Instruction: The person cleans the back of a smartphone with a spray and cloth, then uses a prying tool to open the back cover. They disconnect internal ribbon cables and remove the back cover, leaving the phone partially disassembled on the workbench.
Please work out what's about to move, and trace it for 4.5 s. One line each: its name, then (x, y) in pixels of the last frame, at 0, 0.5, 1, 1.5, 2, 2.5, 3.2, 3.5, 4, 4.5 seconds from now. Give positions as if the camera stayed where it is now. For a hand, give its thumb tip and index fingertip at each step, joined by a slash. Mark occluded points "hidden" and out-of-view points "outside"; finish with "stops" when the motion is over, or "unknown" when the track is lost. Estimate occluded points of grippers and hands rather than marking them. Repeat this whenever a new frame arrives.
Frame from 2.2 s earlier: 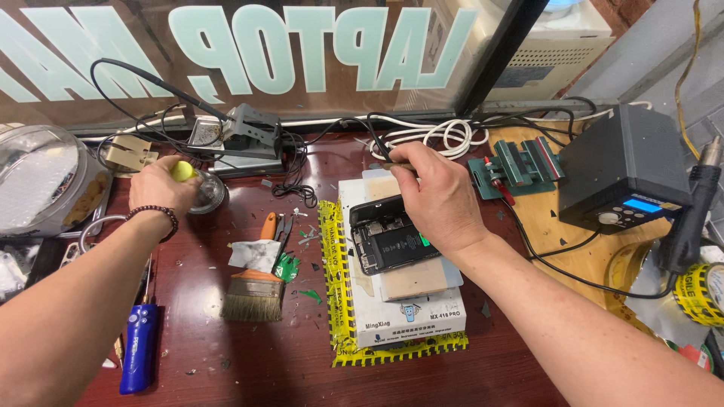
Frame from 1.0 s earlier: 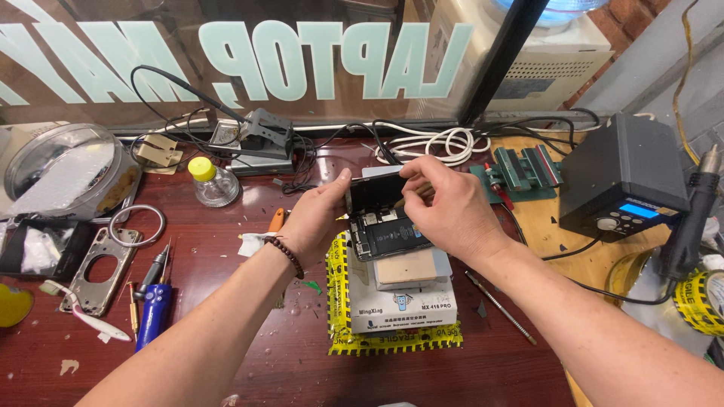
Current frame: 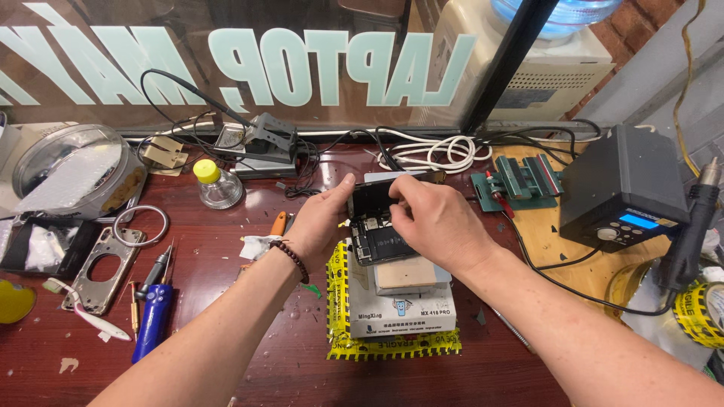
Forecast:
opened black smartphone: (385, 227) (387, 228) (385, 229) (386, 229) (398, 221) (398, 221) (386, 228) stops
left hand: (349, 177)/(367, 192) (355, 176)/(371, 195) (357, 176)/(371, 189) (360, 178)/(365, 177) (364, 183)/(369, 178) (364, 180)/(367, 183) (248, 201)/(247, 200) (212, 232)/(210, 228) (214, 240)/(219, 233) (281, 179)/(289, 184)
right hand: (394, 207)/(398, 195) (388, 203)/(396, 193) (380, 202)/(376, 192) (397, 204)/(382, 195) (419, 150)/(421, 132) (408, 152)/(410, 136) (395, 160)/(393, 147) (398, 162)/(395, 149) stops

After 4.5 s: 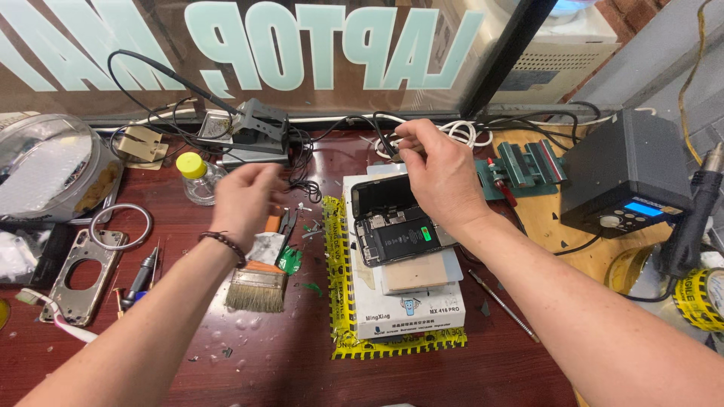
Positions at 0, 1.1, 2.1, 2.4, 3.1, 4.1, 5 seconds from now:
left hand: (273, 168)/(281, 173) (350, 162)/(369, 181) (352, 163)/(370, 181) (351, 163)/(370, 180) (351, 163)/(369, 181) (354, 166)/(370, 183) (378, 213)/(346, 144)
right hand: (407, 150)/(403, 133) (400, 219)/(396, 214) (398, 220)/(398, 213) (399, 222)/(398, 214) (387, 222)/(391, 214) (402, 218)/(399, 209) (405, 222)/(404, 200)

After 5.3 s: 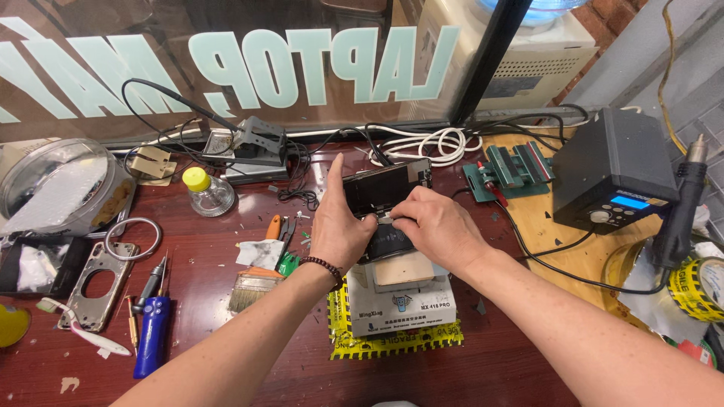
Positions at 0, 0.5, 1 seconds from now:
small metal connector bracket: (385, 218) (386, 214) (404, 190)
left hand: (370, 217)/(334, 152) (370, 217)/(334, 151) (371, 190)/(356, 169)
right hand: (397, 224)/(396, 217) (393, 213)/(396, 212) (414, 192)/(412, 192)

